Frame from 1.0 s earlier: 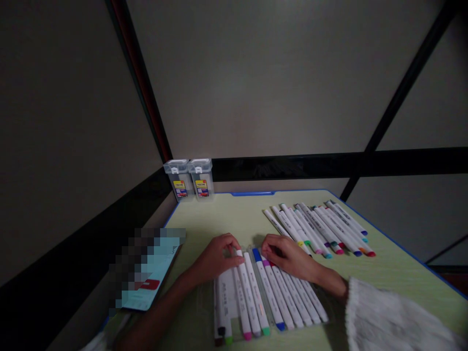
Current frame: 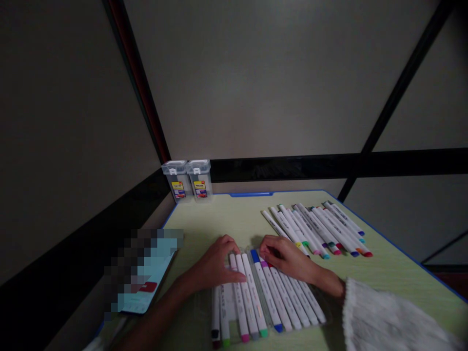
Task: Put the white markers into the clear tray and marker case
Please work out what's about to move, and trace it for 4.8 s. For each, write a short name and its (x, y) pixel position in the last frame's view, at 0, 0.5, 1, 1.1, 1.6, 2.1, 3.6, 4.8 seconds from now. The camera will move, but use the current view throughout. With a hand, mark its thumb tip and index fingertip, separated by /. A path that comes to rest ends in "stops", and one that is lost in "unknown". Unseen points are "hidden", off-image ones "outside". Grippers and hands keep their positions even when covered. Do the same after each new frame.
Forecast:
white marker with black end: (216, 304) (216, 304) (216, 304) (216, 304) (216, 304) (216, 304) (224, 293) (224, 293)
left hand: (242, 282)/(240, 259) (243, 282)/(241, 261) (244, 282)/(242, 260) (243, 283)/(242, 260) (242, 266)/(242, 259) (224, 249)/(223, 248) (224, 278)/(223, 262) (226, 276)/(221, 262)

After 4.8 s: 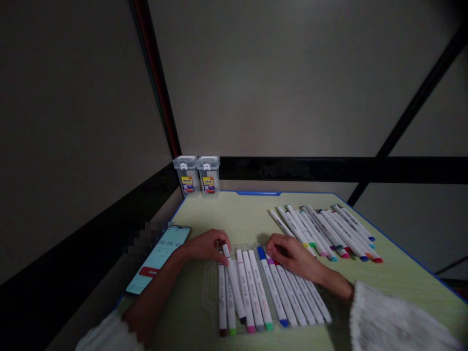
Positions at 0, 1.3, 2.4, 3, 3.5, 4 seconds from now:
white marker with black end: (234, 284) (255, 249) (254, 244) stops
left hand: (232, 269)/(228, 256) (235, 238)/(228, 251) (235, 236)/(228, 250) (235, 233)/(226, 248) (241, 239)/(230, 251) (240, 235)/(239, 239)
right hand: (269, 249)/(272, 258) (267, 244)/(276, 259) (266, 247)/(276, 261) (266, 245)/(277, 260) (264, 249)/(279, 264) (265, 249)/(280, 266)

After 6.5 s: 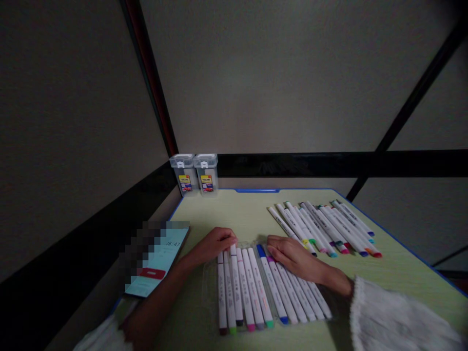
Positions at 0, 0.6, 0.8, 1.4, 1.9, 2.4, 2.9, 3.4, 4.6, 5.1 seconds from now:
left hand: (236, 241)/(234, 249) (238, 247)/(238, 253) (241, 260)/(239, 253) (241, 274)/(236, 254) (240, 274)/(235, 253) (240, 274)/(235, 254) (238, 278)/(235, 255) (239, 278)/(235, 256) (247, 279)/(250, 277) (238, 258)/(241, 254)

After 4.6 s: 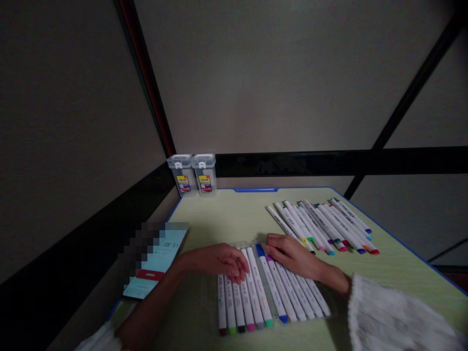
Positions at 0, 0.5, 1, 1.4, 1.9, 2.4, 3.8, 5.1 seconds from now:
left hand: (245, 279)/(249, 276) (237, 258)/(239, 253) (226, 244)/(231, 249) (224, 245)/(227, 250) (220, 247)/(224, 249) (219, 249)/(224, 250) (224, 275)/(224, 251) (227, 273)/(225, 251)
right hand: (264, 246)/(274, 260) (264, 246)/(274, 260) (265, 247)/(274, 261) (264, 247)/(273, 260) (264, 247)/(273, 260) (265, 248)/(274, 261) (264, 247)/(274, 260) (276, 242)/(282, 253)

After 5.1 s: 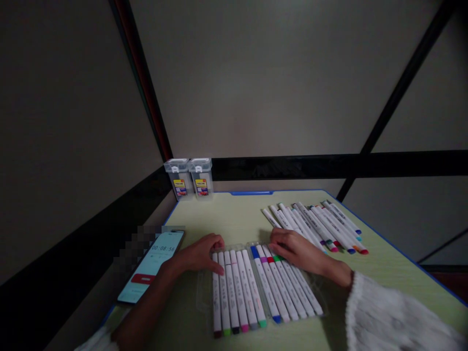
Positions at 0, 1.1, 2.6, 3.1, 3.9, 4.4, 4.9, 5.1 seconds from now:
clear plastic marker case: (262, 288) (254, 283) (261, 263) (266, 255) (267, 253) (266, 253) (260, 258) (255, 263)
left hand: (223, 276)/(221, 254) (221, 276)/(222, 253) (215, 303)/(236, 241) (233, 294)/(242, 239) (232, 294)/(241, 238) (231, 295)/(241, 238) (228, 233)/(231, 235) (221, 223)/(227, 231)
right hand: (270, 244)/(276, 255) (290, 240)/(303, 248) (286, 223)/(282, 215) (287, 220)/(288, 210) (285, 225)/(286, 209) (281, 228)/(278, 214) (275, 245)/(266, 229) (274, 265)/(258, 246)

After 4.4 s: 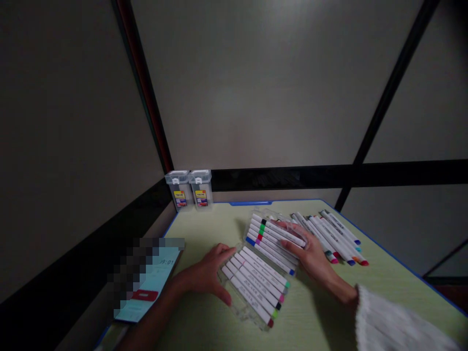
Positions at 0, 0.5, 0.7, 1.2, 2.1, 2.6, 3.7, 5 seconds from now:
clear plastic marker case: (266, 265) (260, 271) (255, 276) (251, 283) (250, 287) (251, 287) (249, 284) (258, 260)
left hand: (231, 311)/(241, 250) (228, 245)/(230, 247) (221, 235)/(226, 243) (226, 246)/(227, 247) (228, 260)/(226, 256) (227, 265)/(226, 255) (229, 262)/(234, 251) (235, 256)/(235, 245)
right hand: (280, 239)/(277, 225) (275, 256)/(265, 240) (275, 279)/(257, 258) (271, 297)/(244, 286) (267, 344)/(240, 299) outside/(241, 303) (264, 342)/(242, 296) (291, 281)/(271, 254)

